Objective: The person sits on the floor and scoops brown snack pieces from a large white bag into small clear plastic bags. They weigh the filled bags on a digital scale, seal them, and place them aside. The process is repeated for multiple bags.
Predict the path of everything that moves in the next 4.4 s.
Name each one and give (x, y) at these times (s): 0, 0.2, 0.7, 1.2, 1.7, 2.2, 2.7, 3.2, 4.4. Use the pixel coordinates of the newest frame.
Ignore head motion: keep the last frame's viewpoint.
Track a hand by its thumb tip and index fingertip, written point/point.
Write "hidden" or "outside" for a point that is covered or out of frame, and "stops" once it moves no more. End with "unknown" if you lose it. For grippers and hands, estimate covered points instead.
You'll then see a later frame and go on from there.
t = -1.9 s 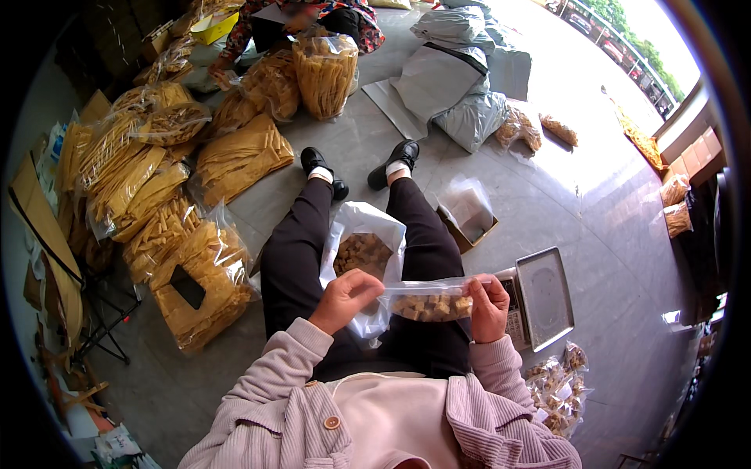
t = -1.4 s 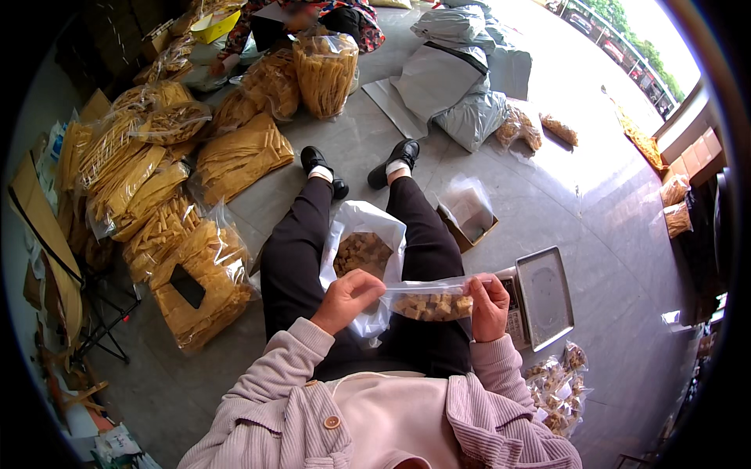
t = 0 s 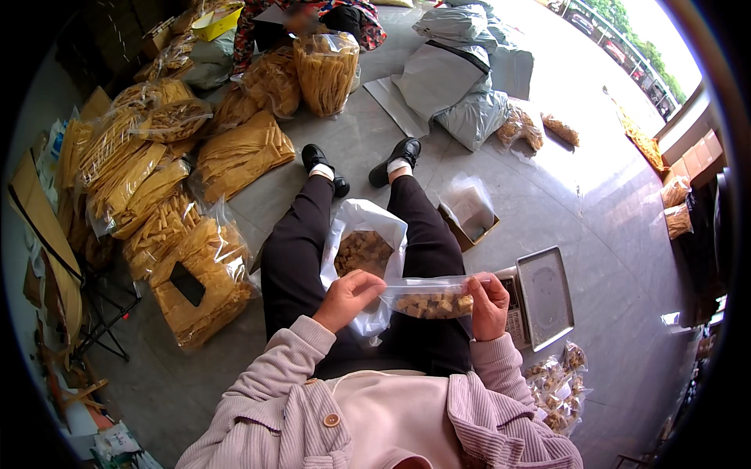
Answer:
left hand: (383, 290)/(382, 287) (383, 290)/(382, 287) (384, 291)/(383, 288) (384, 291)/(383, 286) (413, 312)/(412, 303) (413, 311)/(410, 306) (399, 302)/(395, 295) (391, 294)/(389, 290) (411, 308)/(413, 301)
right hand: (473, 281)/(469, 284) (474, 280)/(470, 285) (474, 281)/(470, 283) (474, 281)/(471, 285) (435, 306)/(435, 302) (443, 302)/(442, 300) (480, 283)/(476, 287) (484, 280)/(478, 286) (430, 310)/(430, 303)

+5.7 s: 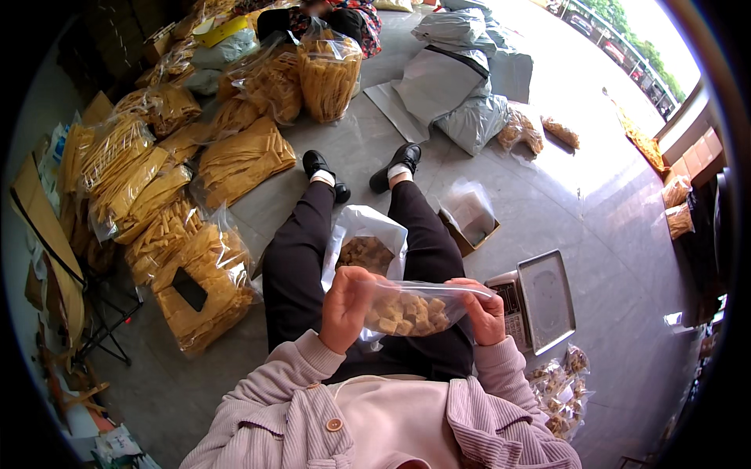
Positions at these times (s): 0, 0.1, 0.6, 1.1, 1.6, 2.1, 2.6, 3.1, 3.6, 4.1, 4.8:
small clear zip bag of brown snack pieces: (411, 308) (417, 304) (442, 302) (442, 303) (422, 321) (422, 322) (422, 322) (423, 321) stops
left hand: (371, 285)/(370, 281) (368, 281)/(368, 278) (388, 289)/(390, 286) (383, 292)/(387, 289) (411, 316)/(412, 309) (414, 319)/(417, 311) stops
right hand: (465, 296)/(456, 286) (472, 293)/(460, 290) (496, 282)/(487, 284) (500, 280)/(491, 283) (435, 309)/(433, 306) (433, 311)/(431, 304) (432, 312)/(430, 306) (437, 307)/(433, 304) (431, 309)/(429, 308) (431, 308)/(431, 306) (425, 310)/(427, 308)

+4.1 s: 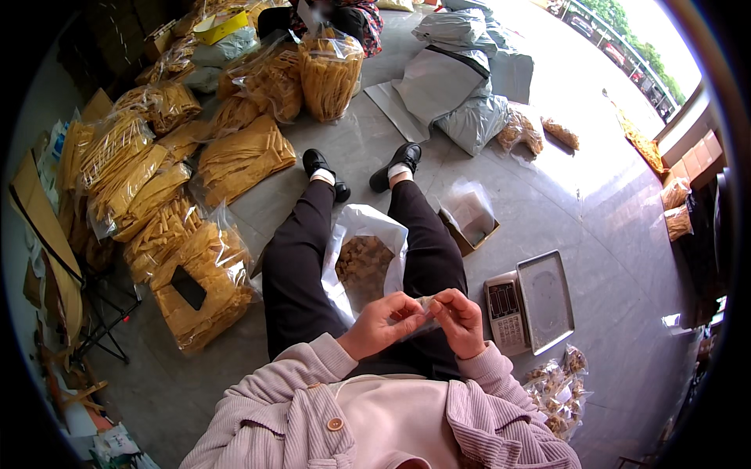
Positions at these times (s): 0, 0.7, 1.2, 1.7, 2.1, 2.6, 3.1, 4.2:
small clear zip bag of brown snack pieces: (422, 315) (421, 316) (422, 317) (422, 316) (423, 316) (423, 316) (428, 313) (438, 297)
left hand: (420, 319)/(419, 314) (418, 316)/(417, 310) (418, 315)/(417, 309) (418, 315)/(418, 309) (419, 317)/(417, 309) (417, 317)/(415, 310) (410, 316)/(406, 310) (392, 291)/(395, 288)
right hand: (432, 308)/(432, 306) (425, 310)/(428, 307) (431, 305)/(429, 303) (428, 308)/(429, 307) (432, 307)/(433, 305) (429, 308)/(430, 306) (455, 293)/(454, 291) (494, 275)/(491, 275)

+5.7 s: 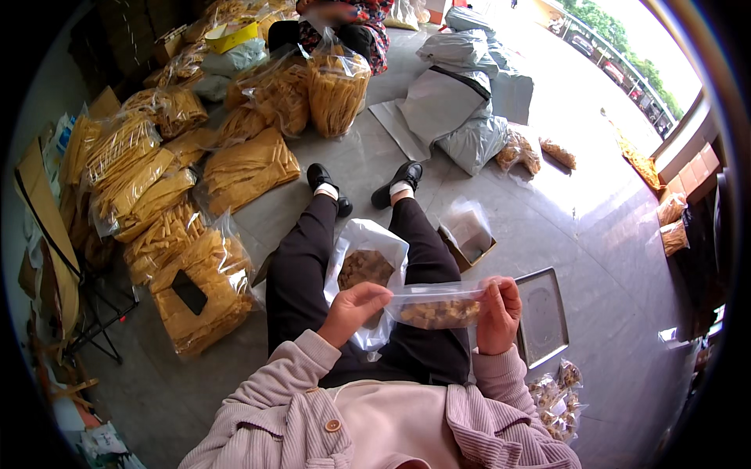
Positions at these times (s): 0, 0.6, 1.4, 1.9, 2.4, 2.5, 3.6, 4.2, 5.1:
small clear zip bag of brown snack pieces: (437, 308) (434, 306) (392, 306) (405, 310) (410, 307) (411, 307) (425, 304) (436, 303) (432, 314)
left hand: (386, 300)/(389, 296) (384, 298)/(387, 294) (339, 287)/(341, 284) (353, 292)/(357, 291) (358, 290)/(362, 290) (359, 290)/(364, 290) (371, 289)/(380, 284) (383, 297)/(386, 291) (427, 314)/(424, 308)
right hand: (493, 285)/(493, 290) (493, 283)/(489, 286) (464, 278)/(458, 280) (483, 283)/(475, 286) (482, 284)/(477, 282) (482, 284)/(477, 282) (494, 277)/(488, 280) (486, 281)/(481, 285) (442, 305)/(442, 305)

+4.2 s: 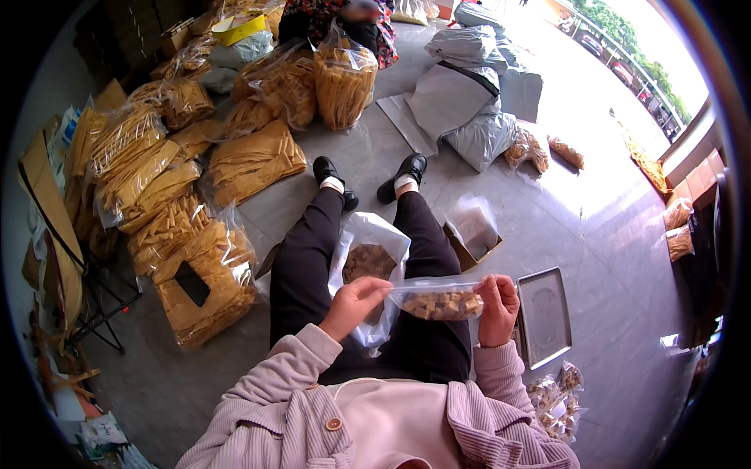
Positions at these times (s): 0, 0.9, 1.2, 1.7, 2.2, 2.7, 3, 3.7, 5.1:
small clear zip bag of brown snack pieces: (440, 300) (435, 311) (445, 311) (446, 304) (431, 308) (419, 311) (399, 305) (391, 308) (416, 307)
left hand: (386, 293)/(389, 287) (430, 311)/(427, 305) (409, 308)/(404, 304) (403, 298)/(399, 296) (415, 314)/(415, 306) (402, 306)/(400, 299) (379, 295)/(377, 292) (344, 285)/(341, 278) (371, 283)/(391, 288)
right hand: (491, 280)/(486, 283) (445, 303)/(446, 302) (495, 283)/(490, 286) (500, 285)/(499, 277) (430, 319)/(432, 310) (432, 310)/(435, 305) (450, 304)/(452, 299) (462, 299)/(463, 285) (483, 287)/(469, 284)

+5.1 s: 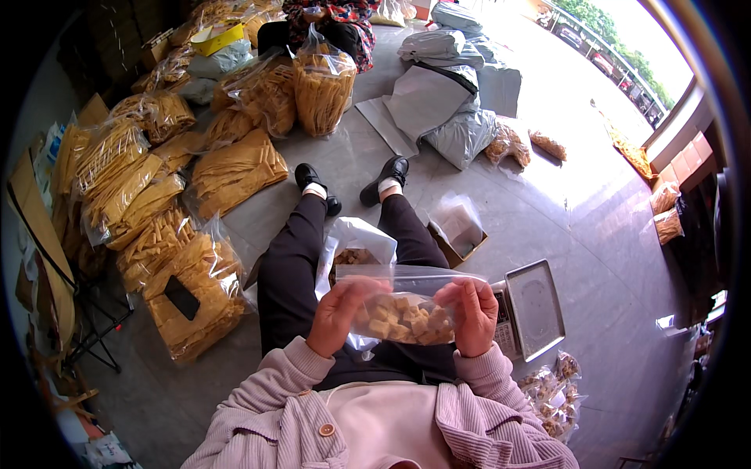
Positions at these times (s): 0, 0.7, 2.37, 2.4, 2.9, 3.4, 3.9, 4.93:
small clear zip bag of brown snack pieces: (402, 308) (400, 315) (419, 355) (420, 354) (467, 343) (572, 386) hidden hidden
left hand: (357, 287)/(377, 291) (397, 311)/(397, 298) (408, 342)/(406, 337) (408, 339)/(404, 335) (374, 325)/(372, 323) (363, 323)/(365, 320) (358, 309)/(361, 307) (306, 261)/(307, 258)
right hand: (469, 284)/(454, 282) (416, 312)/(417, 305) (429, 360)/(437, 356) (431, 361)/(438, 357) (484, 337)/(482, 336) (577, 401)/(578, 400) (491, 294)/(483, 296) (436, 236)/(436, 236)

